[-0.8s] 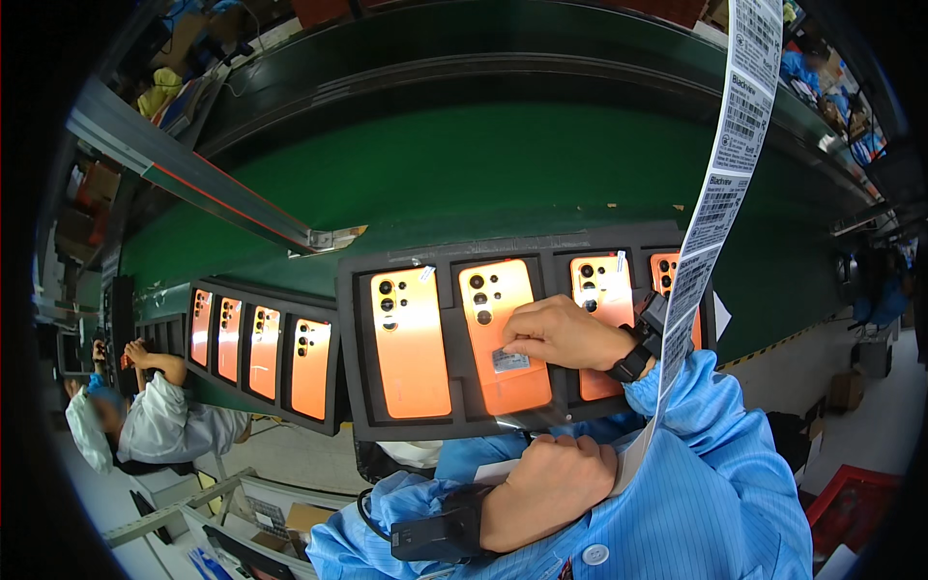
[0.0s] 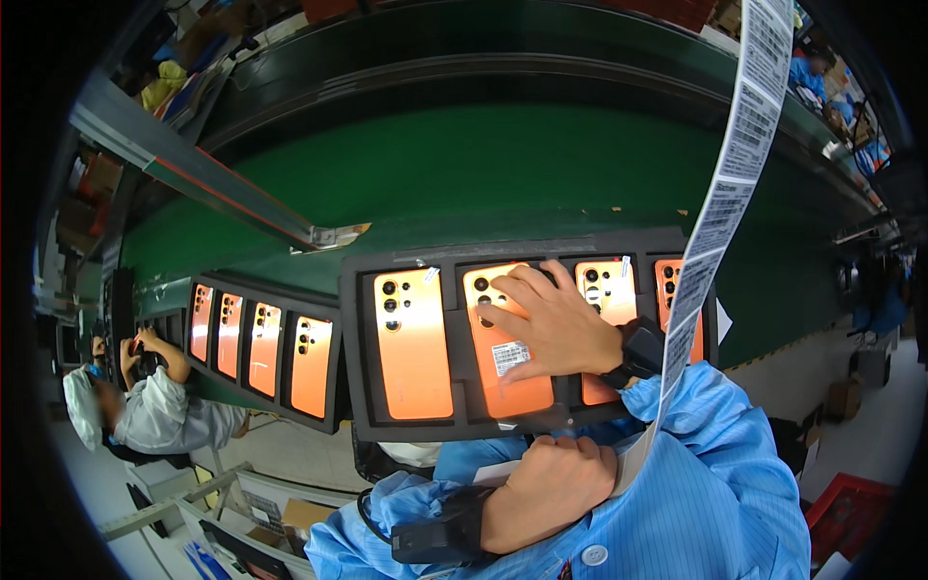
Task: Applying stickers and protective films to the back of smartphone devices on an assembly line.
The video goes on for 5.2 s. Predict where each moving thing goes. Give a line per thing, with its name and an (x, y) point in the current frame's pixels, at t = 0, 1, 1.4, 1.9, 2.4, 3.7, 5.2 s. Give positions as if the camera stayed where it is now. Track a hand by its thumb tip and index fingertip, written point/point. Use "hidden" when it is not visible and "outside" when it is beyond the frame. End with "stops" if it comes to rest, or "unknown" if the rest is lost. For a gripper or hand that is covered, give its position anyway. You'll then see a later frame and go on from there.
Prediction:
long strip of barcode labels: (721, 217) (467, 149) (542, 129) (535, 140) (463, 145) (480, 132) (558, 126)
small barcode sticker: hidden (482, 292) (509, 350) (499, 357) hidden (555, 328) (617, 362)
left hand: (588, 467)/(575, 468) (498, 340)/(526, 307) (515, 383)/(533, 357) (495, 344)/(529, 329) (459, 327)/(497, 316) (411, 304)/(430, 282) (424, 301)/(416, 290)
right hand: (505, 363)/(493, 315) (553, 341)/(549, 312) (528, 370)/(521, 320) (531, 381)/(516, 364) (511, 373)/(490, 355) (576, 326)/(578, 314) (619, 335)/(617, 327)

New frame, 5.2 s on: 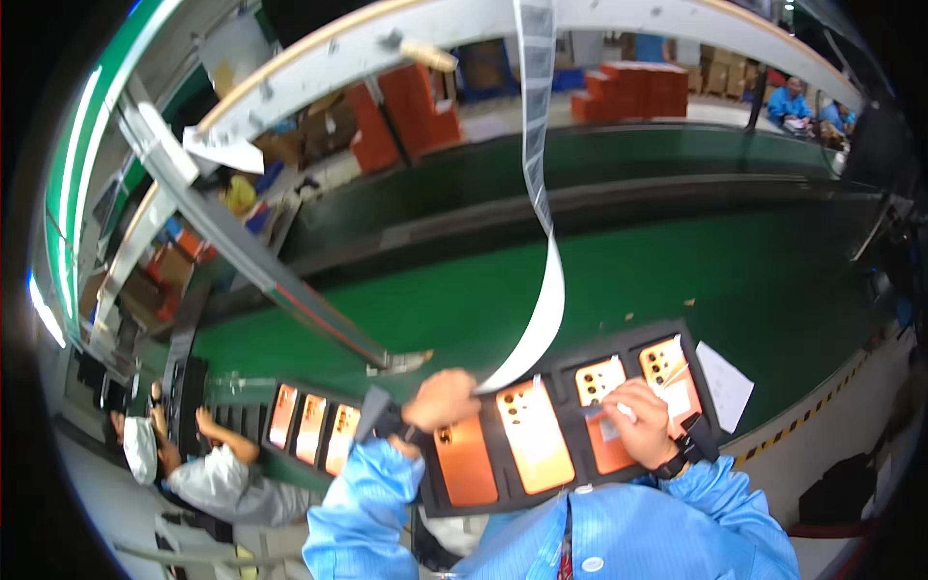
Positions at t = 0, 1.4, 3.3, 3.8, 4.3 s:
long strip of barcode labels: (552, 268) (646, 348) (618, 363) stops
small barcode sticker: (609, 429) (476, 424) (457, 465) stops
left hand: (470, 408)/(464, 401) (485, 527)/(485, 509) (503, 558)/(505, 541) stops
right hand: (608, 409)/(605, 403) (498, 427)/(498, 421) (480, 464)/(482, 459) stops

